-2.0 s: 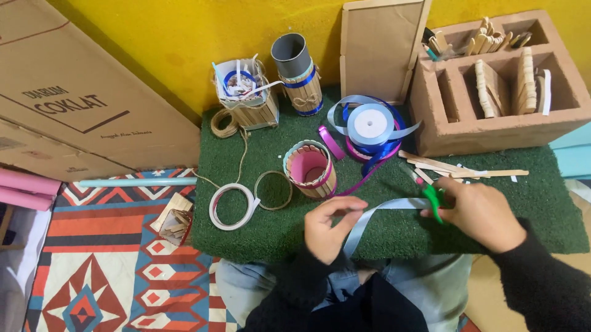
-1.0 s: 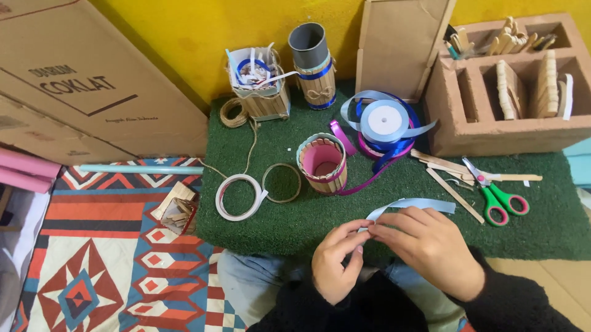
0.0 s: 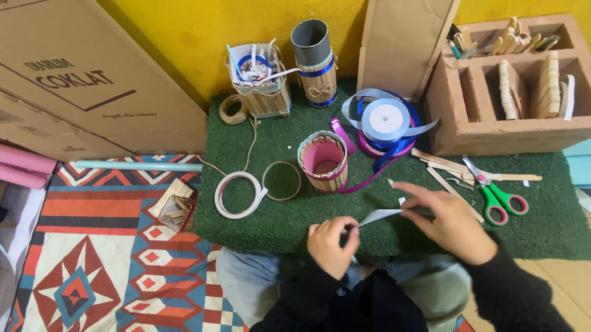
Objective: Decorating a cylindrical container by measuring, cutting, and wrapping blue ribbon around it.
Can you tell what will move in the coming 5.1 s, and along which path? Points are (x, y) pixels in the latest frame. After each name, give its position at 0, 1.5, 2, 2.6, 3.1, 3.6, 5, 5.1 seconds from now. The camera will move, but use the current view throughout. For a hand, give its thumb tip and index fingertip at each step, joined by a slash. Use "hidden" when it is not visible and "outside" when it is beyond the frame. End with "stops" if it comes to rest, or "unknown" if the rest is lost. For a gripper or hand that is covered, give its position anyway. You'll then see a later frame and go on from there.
light blue ribbon strip: (386, 213) (392, 191) (391, 190) (391, 189) (389, 190) (382, 195) stops
left hand: (354, 228)/(357, 225) (335, 229)/(334, 221) (340, 232)/(333, 222) (334, 231)/(330, 231) (330, 232)/(331, 232) (318, 230)/(330, 227) (312, 236)/(333, 223) (316, 234)/(332, 225)
right hand: (402, 217)/(393, 186) (341, 225)/(341, 228) (345, 221)/(346, 221) (336, 221)/(339, 225) (347, 217)/(348, 215) (340, 223)/(342, 226) (341, 223)/(345, 227) (342, 224)/(347, 228)

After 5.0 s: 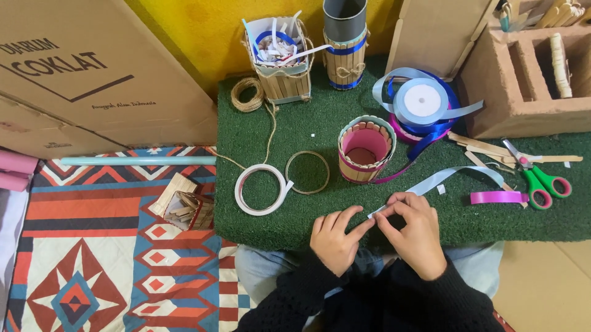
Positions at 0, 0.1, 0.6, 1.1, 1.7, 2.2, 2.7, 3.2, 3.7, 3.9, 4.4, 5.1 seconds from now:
light blue ribbon strip: (427, 185) (425, 186) (432, 184) (436, 185) (433, 191) (430, 191) (430, 190) (427, 190) (407, 193) (411, 192) (449, 198) (457, 202)
short pink ribbon scrap: (497, 197) (497, 197) (497, 197) (497, 197) (485, 196) (574, 86) (566, 47) (411, 38) (261, 44) (263, 48) stops
left hand: (349, 231)/(374, 217) (352, 228)/(372, 219) (351, 230)/(372, 221) (351, 235)/(380, 220) (370, 220)/(367, 216) (356, 215)/(360, 211) (358, 215)/(356, 207) (357, 213)/(357, 206) (353, 213)/(352, 204) (354, 214)/(348, 203) (392, 226)/(387, 217) (391, 204)/(391, 207)
right hand: (377, 215)/(381, 219) (378, 216)/(383, 219) (385, 213)/(410, 212) (409, 208)/(409, 198) (485, 201)/(492, 196) (588, 89)/outside (578, 51)/outside (428, 30)/(436, 24) (303, 14)/(279, 19) (420, 49)/(415, 55) (398, 226)/(397, 226) (397, 211)/(395, 211)

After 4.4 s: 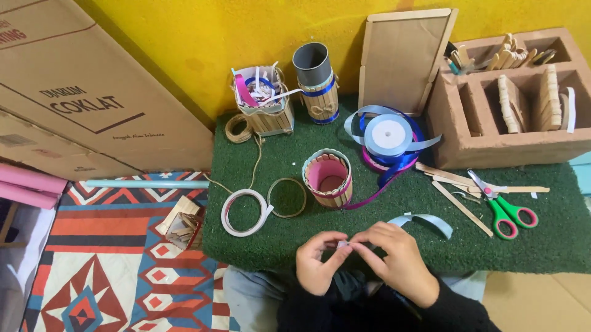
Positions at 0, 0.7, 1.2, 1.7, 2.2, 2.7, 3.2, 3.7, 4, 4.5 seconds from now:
light blue ribbon strip: (399, 221) (410, 225) (411, 222) (414, 231) (363, 250) stops
small white tape backing piece: (343, 245) hidden hidden hidden (352, 221) (352, 224) stops
left hand: (350, 246)/(347, 238) (351, 226)/(353, 229) (346, 222)/(350, 224) (354, 234)/(351, 227) (352, 230)/(353, 228) stops
right hand: (352, 246)/(351, 246) (357, 232)/(357, 233) (357, 228)/(357, 229) (359, 228)/(358, 226) (357, 229)/(355, 223) (360, 231)/(357, 227) (360, 230)/(357, 225) (358, 228)/(359, 225) stops

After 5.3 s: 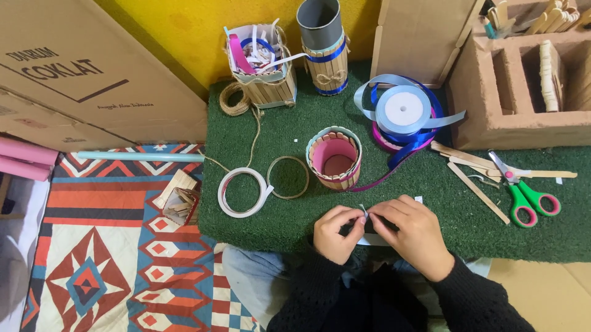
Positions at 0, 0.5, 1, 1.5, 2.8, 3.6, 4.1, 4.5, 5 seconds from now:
light blue ribbon strip: (374, 240) (395, 241) (322, 249) (311, 256) (311, 146) (293, 169) (316, 202) (301, 218) (313, 212)
popsicle-stick cylinder with pink ribbon bands: (334, 159) (334, 159) (334, 159) (337, 204) (340, 194) (337, 196) (393, 202) (328, 201) (361, 223)
small white tape backing piece: (364, 210) (427, 174) stops
left hand: (361, 218)/(363, 216) (359, 215)/(360, 212) (299, 239)/(306, 239) (287, 245)/(293, 244) (275, 155)/(267, 148) (281, 172)/(262, 153) (281, 212)/(261, 194) (284, 227)/(260, 210) (286, 225)/(261, 209)
right hand: (370, 215)/(371, 213) (451, 181)/(452, 177) (335, 200)/(363, 116) (326, 202)/(341, 154) (363, 137)/(363, 130) (323, 160)/(325, 168) (390, 156)/(392, 169) (307, 160)/(312, 172) (338, 187)/(345, 199)

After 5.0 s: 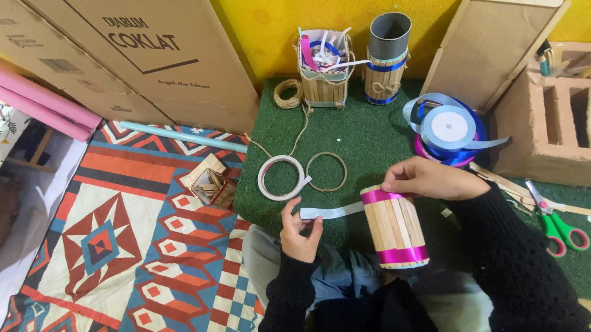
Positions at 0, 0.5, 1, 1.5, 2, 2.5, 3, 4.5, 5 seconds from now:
light blue ribbon strip: (346, 210) (330, 213) (336, 211) (334, 212) (334, 212) (335, 212) (376, 200) (373, 194) (379, 186)
popsicle-stick cylinder with pink ribbon bands: (394, 227) (365, 211) (365, 208) (365, 208) (365, 208) (365, 208) (365, 208) (368, 203) (373, 195)
left hand: (317, 219)/(297, 199) (320, 217)/(296, 197) (325, 221)/(294, 195) (317, 222)/(320, 200) (311, 213)/(325, 203) (299, 193)/(305, 184) (360, 195)/(353, 171) (349, 226)/(343, 221) (363, 239)/(360, 227)
right hand: (381, 187)/(386, 199) (358, 176)/(358, 182) (445, 215)/(438, 210) (406, 187)/(397, 177) (423, 205)/(406, 195) (412, 207)/(409, 202) (382, 205)/(383, 202) (376, 238)/(376, 198) (381, 243)/(381, 190)

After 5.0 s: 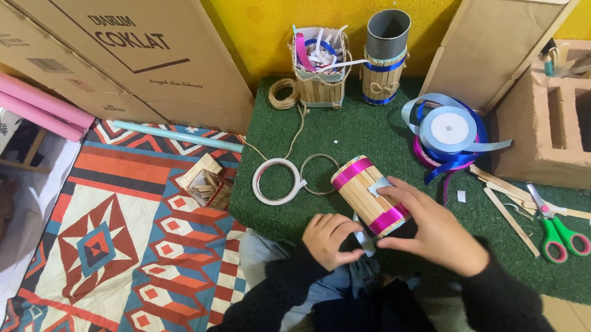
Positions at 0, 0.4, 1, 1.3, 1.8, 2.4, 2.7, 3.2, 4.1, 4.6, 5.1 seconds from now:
light blue ribbon strip: (378, 187) (380, 186) (379, 197) (377, 193) (375, 185) (362, 234) (371, 222) (379, 180) (375, 192) (374, 200) (374, 200)
popsicle-stick cylinder with pink ribbon bands: (371, 196) (374, 197) (383, 204) (383, 202) (381, 195) (379, 195) (380, 195) (383, 196) (375, 202) (374, 207) (374, 207)
left hand: (361, 242)/(358, 230) (358, 228)/(360, 221) (373, 228)/(384, 184) (372, 228)/(381, 182) (365, 217)/(379, 177) (362, 217)/(378, 176) (362, 218)/(378, 176) (369, 217)/(386, 184) (343, 210)/(342, 197) (370, 217)/(354, 197) (369, 220)/(352, 196)
right hand: (379, 247)/(380, 192) (385, 237)/(381, 193) (409, 232)/(382, 198) (376, 270)/(393, 251) (394, 239)/(399, 238) (367, 250)/(370, 251) (381, 234)/(383, 218) (390, 214)/(390, 211) (380, 218)/(382, 215) (377, 232)/(378, 232) (377, 226)/(376, 225)

